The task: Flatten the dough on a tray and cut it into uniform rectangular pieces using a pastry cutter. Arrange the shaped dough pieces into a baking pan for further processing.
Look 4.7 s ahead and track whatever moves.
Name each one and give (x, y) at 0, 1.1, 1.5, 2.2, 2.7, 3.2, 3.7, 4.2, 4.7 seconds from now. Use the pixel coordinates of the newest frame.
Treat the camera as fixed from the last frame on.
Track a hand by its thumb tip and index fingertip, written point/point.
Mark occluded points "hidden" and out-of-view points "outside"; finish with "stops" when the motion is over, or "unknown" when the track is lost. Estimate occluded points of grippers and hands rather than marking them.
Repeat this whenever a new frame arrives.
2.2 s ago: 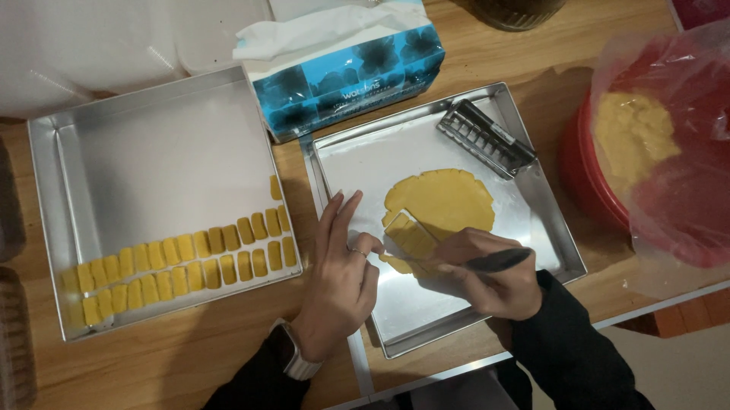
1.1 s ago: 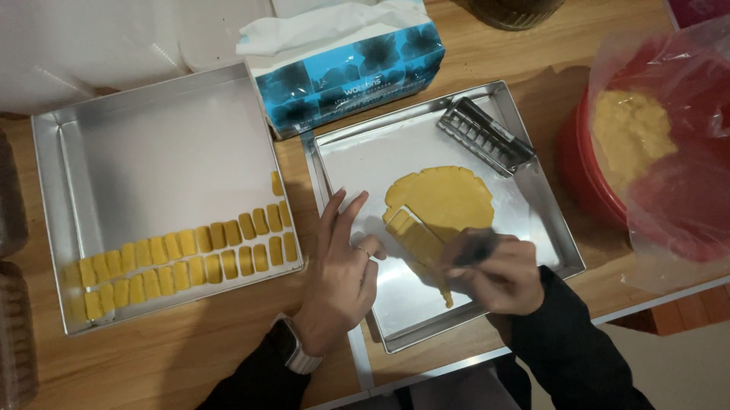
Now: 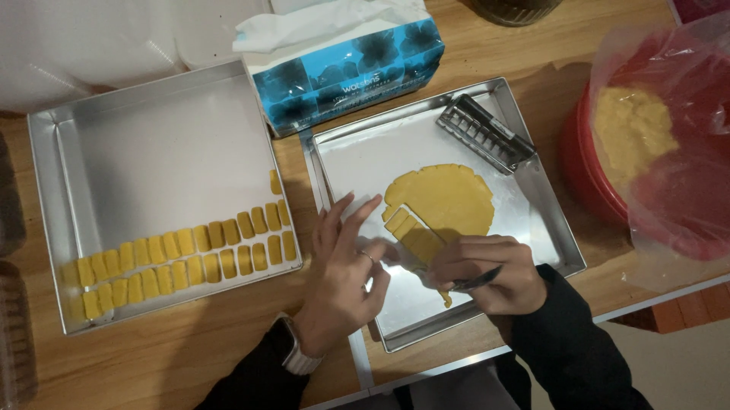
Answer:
metal spoon: (459, 284) (479, 244) (478, 243) (472, 246) (470, 246) (471, 248) (457, 272) stops
left hand: (375, 265)/(391, 261) (403, 259)/(392, 282) (405, 257)/(400, 277) (301, 203)/(305, 209) (300, 219)/(325, 208) (291, 215)/(324, 199) (344, 218)/(353, 205) (341, 229)/(366, 212) (343, 230)/(366, 213)
right hand: (439, 272)/(433, 287) (469, 241)/(451, 251) (463, 245)/(448, 248) (457, 248)/(444, 251) (450, 252)/(440, 254) (455, 248)/(443, 257) (442, 269)/(430, 274) (450, 264)/(443, 280) (454, 281)/(447, 289)

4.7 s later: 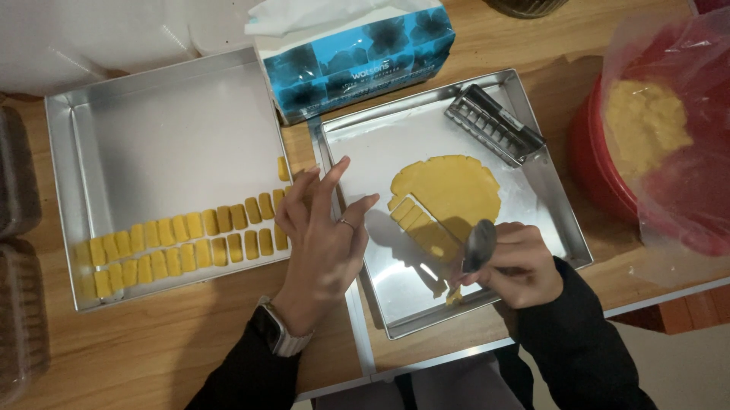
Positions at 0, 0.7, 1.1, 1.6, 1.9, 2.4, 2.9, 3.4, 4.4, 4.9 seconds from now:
metal spoon: (471, 262) (479, 204) (516, 187) (514, 197) (509, 201) (516, 198) (509, 207) (508, 211) (499, 235) (494, 264)
right hand: (464, 271)/(457, 279) (472, 212)/(469, 216) (513, 191)/(508, 179) (519, 196)/(507, 188) (509, 204)/(498, 198) (519, 198)/(509, 195) (509, 211)/(500, 206) (509, 216)/(502, 210) (499, 243)/(487, 243) (486, 255)/(484, 265)

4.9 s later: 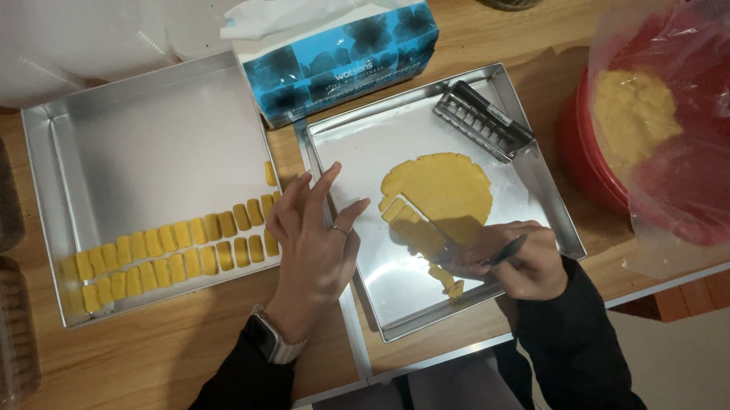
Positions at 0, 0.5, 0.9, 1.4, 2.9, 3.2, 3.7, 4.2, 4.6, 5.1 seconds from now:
metal spoon: (485, 261) (485, 277) (487, 301) (510, 270) (542, 227) (524, 198) (517, 191) (513, 197) stops
right hand: (477, 253)/(475, 263) (479, 258)/(467, 274) (482, 294)/(470, 298) (496, 270)/(491, 271) (534, 226)/(539, 213) (536, 181)/(556, 162) (525, 174)/(545, 157) (520, 180)/(540, 170) (515, 187)/(536, 173) (518, 180)/(537, 169)

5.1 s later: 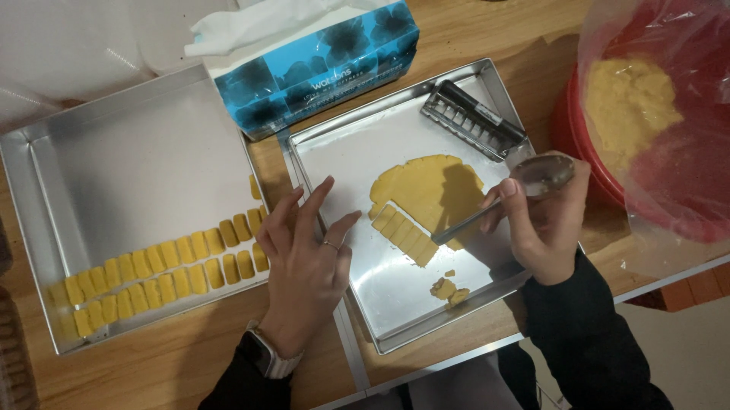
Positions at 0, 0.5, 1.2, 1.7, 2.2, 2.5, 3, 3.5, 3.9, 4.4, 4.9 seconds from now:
metal spoon: (501, 200) (502, 199) (496, 201) (494, 199) (492, 200) (487, 204) (496, 201) (507, 188) (491, 188) (482, 195) (475, 201)
rectangular yellow dough piece: (424, 253) (424, 253) (424, 253) (424, 253) (423, 255) (424, 259) (429, 260) (414, 246) (406, 234) (400, 243) (392, 248)
left hand: (340, 240)/(357, 217) (339, 239)/(357, 217) (341, 237)/(357, 216) (340, 238)/(356, 217) (341, 238)/(356, 217) (340, 237)/(355, 217) (340, 238)/(355, 216) (411, 275)/(381, 221) (416, 265)/(388, 227) (402, 260)/(391, 239) (406, 261)/(390, 234)
right hand: (506, 184)/(526, 172) (506, 184)/(523, 171) (501, 182)/(518, 166) (499, 179)/(511, 168) (497, 181)/(508, 168) (489, 186)/(500, 175) (498, 184)/(506, 173) (517, 173)/(528, 150) (502, 175)/(509, 159) (492, 186)/(496, 167) (483, 193)/(485, 174)

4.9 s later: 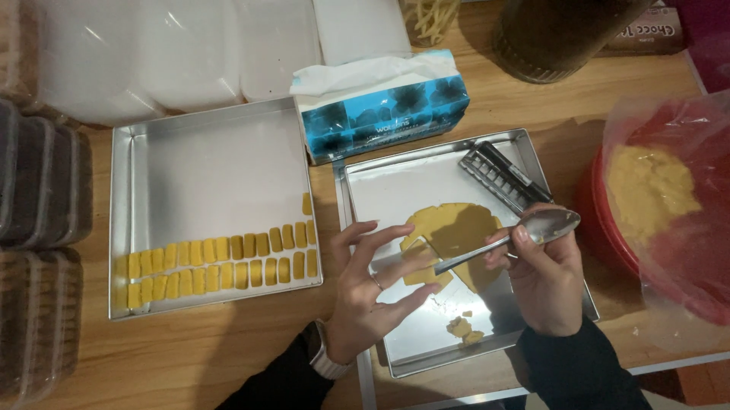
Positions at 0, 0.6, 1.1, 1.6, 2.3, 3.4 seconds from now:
metal spoon: (508, 240) (519, 238) (519, 240) (493, 255) (489, 257) (517, 242)
rectangular yellow dough piece: (421, 274) (436, 277) (445, 290) (455, 339) (451, 340) (445, 288)
left hand: (438, 283)/(429, 254) (435, 284)/(430, 259) (444, 339)/(447, 271) (449, 367)/(475, 318) (454, 363)/(469, 328) (450, 305)/(437, 255)
right hand: (516, 234)/(520, 217) (530, 229)/(535, 216) (525, 227)/(529, 219) (495, 237)/(496, 222) (491, 242)/(488, 224) (522, 233)/(526, 218)

